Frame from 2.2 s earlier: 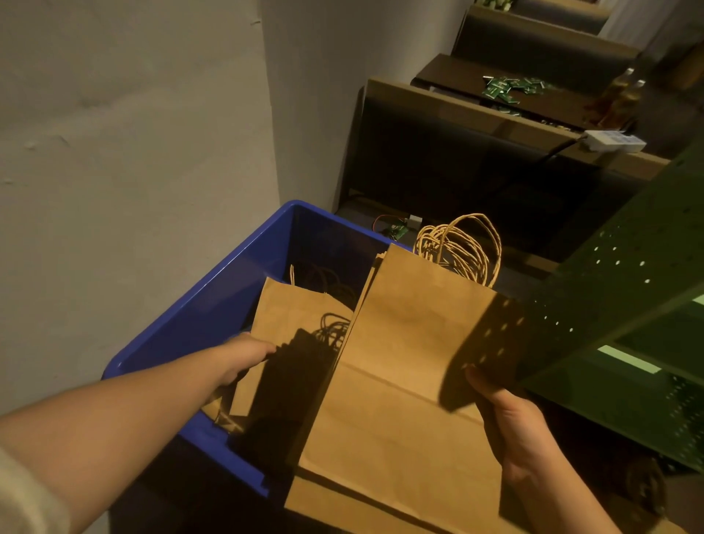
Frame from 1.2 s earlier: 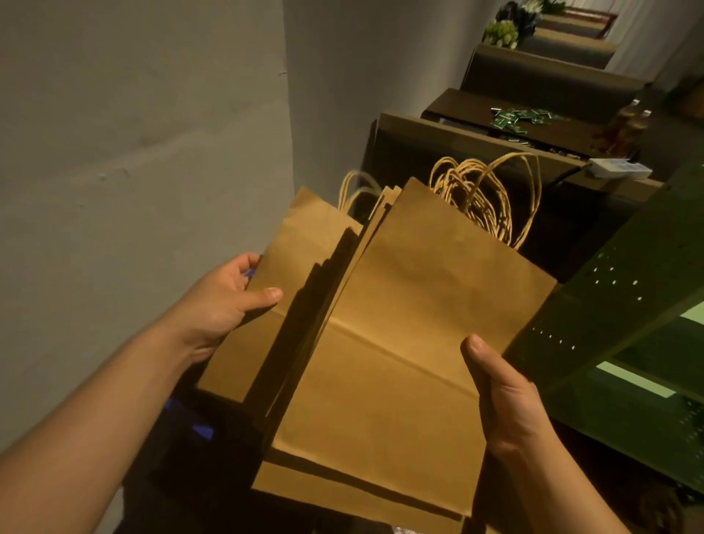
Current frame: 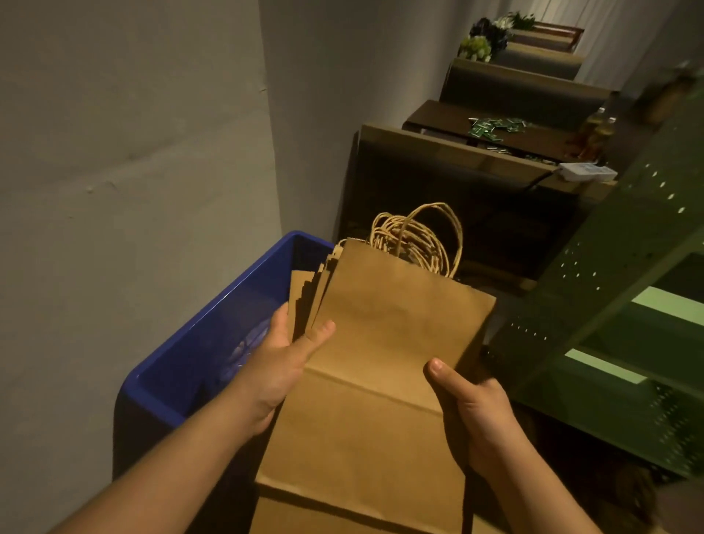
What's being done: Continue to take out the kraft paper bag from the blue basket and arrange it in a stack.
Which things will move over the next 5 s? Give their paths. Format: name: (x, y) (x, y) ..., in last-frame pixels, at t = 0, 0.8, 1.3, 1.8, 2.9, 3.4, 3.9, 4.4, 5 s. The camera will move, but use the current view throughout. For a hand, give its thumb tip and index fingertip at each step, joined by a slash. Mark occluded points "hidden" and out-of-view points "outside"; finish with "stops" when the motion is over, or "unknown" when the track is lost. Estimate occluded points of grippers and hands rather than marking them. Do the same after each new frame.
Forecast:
stack of wide kraft paper bags: (374, 391) (379, 391) (378, 389) (387, 387) (398, 388) (398, 386) (381, 391) (418, 441) (409, 457)
few kraft paper bags with a white label: (264, 358) (264, 358) (264, 358) (264, 358) (285, 368) (280, 333) (331, 232) (355, 364) (380, 371)
left hand: (323, 314)/(304, 287) (346, 323)/(323, 307) (349, 346)/(330, 315) (339, 292)/(327, 304) (277, 367)/(265, 364) (285, 325)/(284, 315) (295, 274)/(314, 265) (380, 400)/(394, 356) (403, 371)/(406, 384)
right hand: (428, 364)/(434, 371) (421, 354)/(427, 371) (423, 344)/(427, 363) (428, 364)/(441, 359) (446, 367)/(454, 351) (448, 368)/(452, 362) (444, 387)/(444, 393) (436, 386)/(434, 391) (453, 372)/(426, 392)

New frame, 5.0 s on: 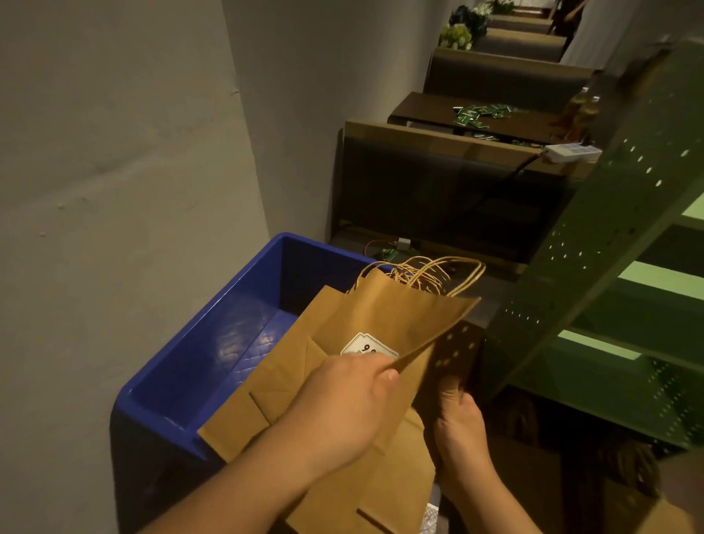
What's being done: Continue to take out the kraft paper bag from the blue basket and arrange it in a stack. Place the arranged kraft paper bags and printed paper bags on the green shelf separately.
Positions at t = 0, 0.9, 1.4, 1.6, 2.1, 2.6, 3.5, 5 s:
stack of wide kraft paper bags: (407, 451) (413, 460) (370, 419) (366, 418) (374, 416) (417, 473) outside outside
few kraft paper bags with a white label: (352, 369) (336, 371) (365, 407) hidden hidden hidden hidden hidden
left hand: (393, 366)/(398, 379) (303, 315)/(307, 286) (336, 364)/(330, 357) (342, 369)/(330, 361) (356, 352)/(352, 350) (390, 443)/(374, 399) outside outside/(589, 460)
right hand: (445, 363)/(421, 384) (413, 392)/(413, 393) (438, 386)/(427, 391) (441, 360)/(417, 375) (430, 367)/(448, 373) (472, 431)/(488, 396) outside outside/(673, 502)

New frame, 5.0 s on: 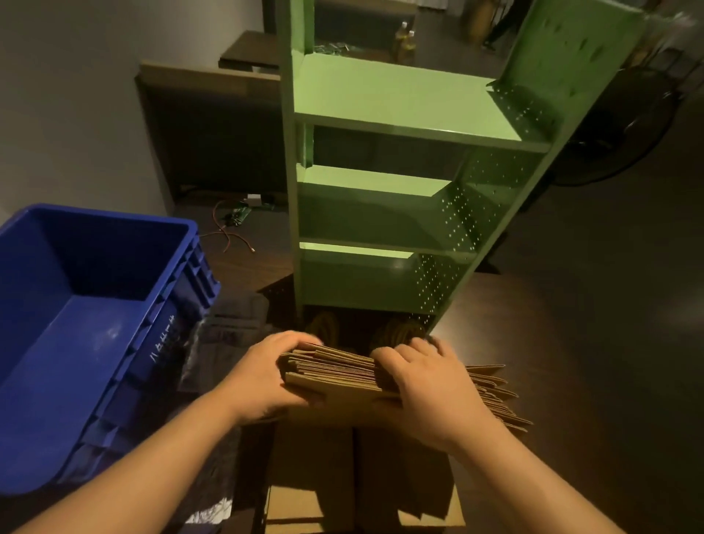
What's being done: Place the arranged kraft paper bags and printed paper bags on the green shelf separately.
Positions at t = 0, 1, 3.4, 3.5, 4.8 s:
stack of wide kraft paper bags: (380, 385) (391, 382) (456, 145) (438, 147) (446, 74)
left hand: (320, 403)/(324, 344) (330, 400)/(326, 343) (460, 177)/(386, 169) (381, 171)/(401, 170) (374, 98)/(338, 91)
right hand: (371, 400)/(370, 354) (440, 403)/(448, 360) (558, 222)/(511, 213) (541, 226)/(502, 209) (508, 136)/(490, 138)

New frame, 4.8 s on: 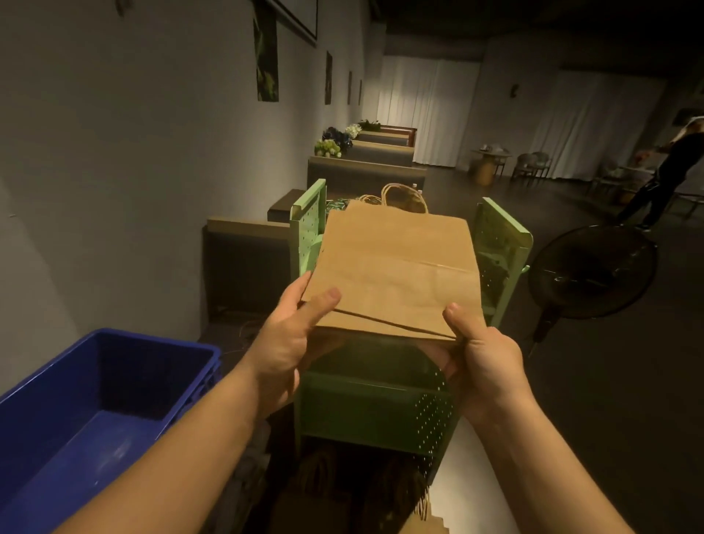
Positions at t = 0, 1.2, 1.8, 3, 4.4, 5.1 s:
stack of wide kraft paper bags: (396, 270) (389, 258) (379, 256) stops
left hand: (339, 293)/(326, 275) (327, 294)/(299, 260) (309, 286)/(285, 253) (303, 305)/(295, 279) (300, 280)/(293, 256) (310, 286)/(295, 262)
right hand: (447, 309)/(438, 306) (446, 307)/(471, 274) (467, 273)/(476, 257) (436, 331)/(444, 299) (453, 296)/(468, 268) (444, 302)/(463, 269)

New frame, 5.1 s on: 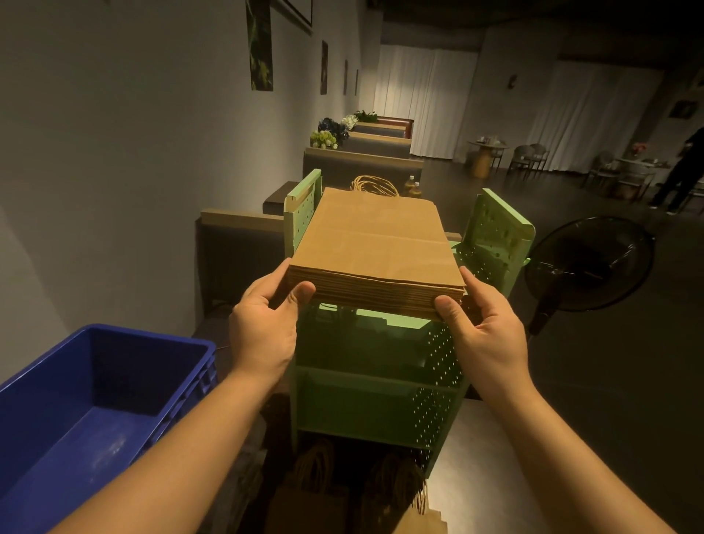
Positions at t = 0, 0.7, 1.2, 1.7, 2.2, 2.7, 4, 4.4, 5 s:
stack of wide kraft paper bags: (377, 244) (375, 245) (376, 245) (377, 244) (375, 244) (376, 252) (373, 253) (374, 253) (369, 274)
left hand: (305, 281)/(289, 256) (299, 299)/(294, 275) (289, 278)/(285, 264) (288, 267)/(283, 252) (276, 247)/(291, 262) (283, 265)/(285, 276) (303, 303)/(296, 289) (296, 305)/(284, 277) (258, 296)/(272, 280)
right hand: (443, 296)/(462, 262) (446, 305)/(448, 283) (451, 302)/(448, 285) (456, 288)/(461, 267) (470, 273)/(443, 275) (463, 289)/(451, 282) (435, 316)/(439, 292) (441, 316)/(440, 292) (477, 317)/(470, 295)

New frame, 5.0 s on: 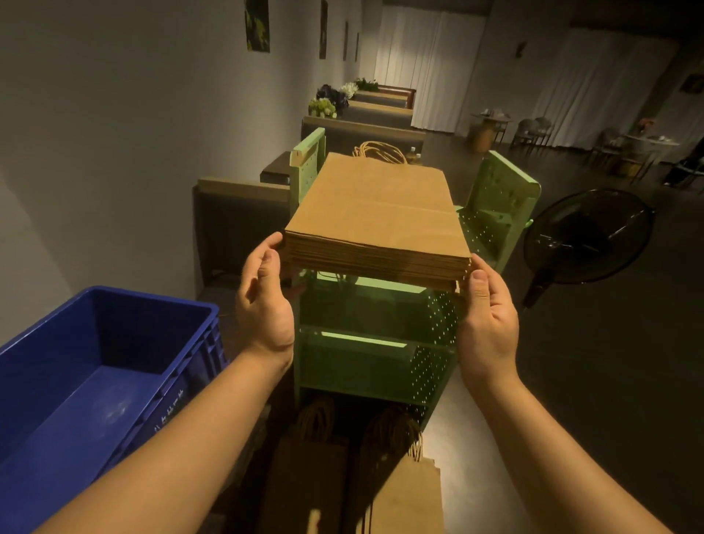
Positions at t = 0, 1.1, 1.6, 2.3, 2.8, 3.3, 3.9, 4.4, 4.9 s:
stack of narrow kraft paper bags: (399, 495) (399, 495) (441, 520) (458, 530) (516, 484) (565, 506) (613, 525) outside outside
left hand: (267, 249)/(279, 237) (365, 492)/(353, 496) (375, 504)/outside (390, 521)/outside (413, 493)/(351, 459) outside/(420, 448) outside/(430, 463) outside/(429, 487) outside/(428, 489)
right hand: (480, 273)/(473, 254) (435, 516)/(458, 519) (412, 522)/(407, 533) outside outside/(455, 507) outside/(453, 510) outside/(496, 532) outside/(505, 522) outside

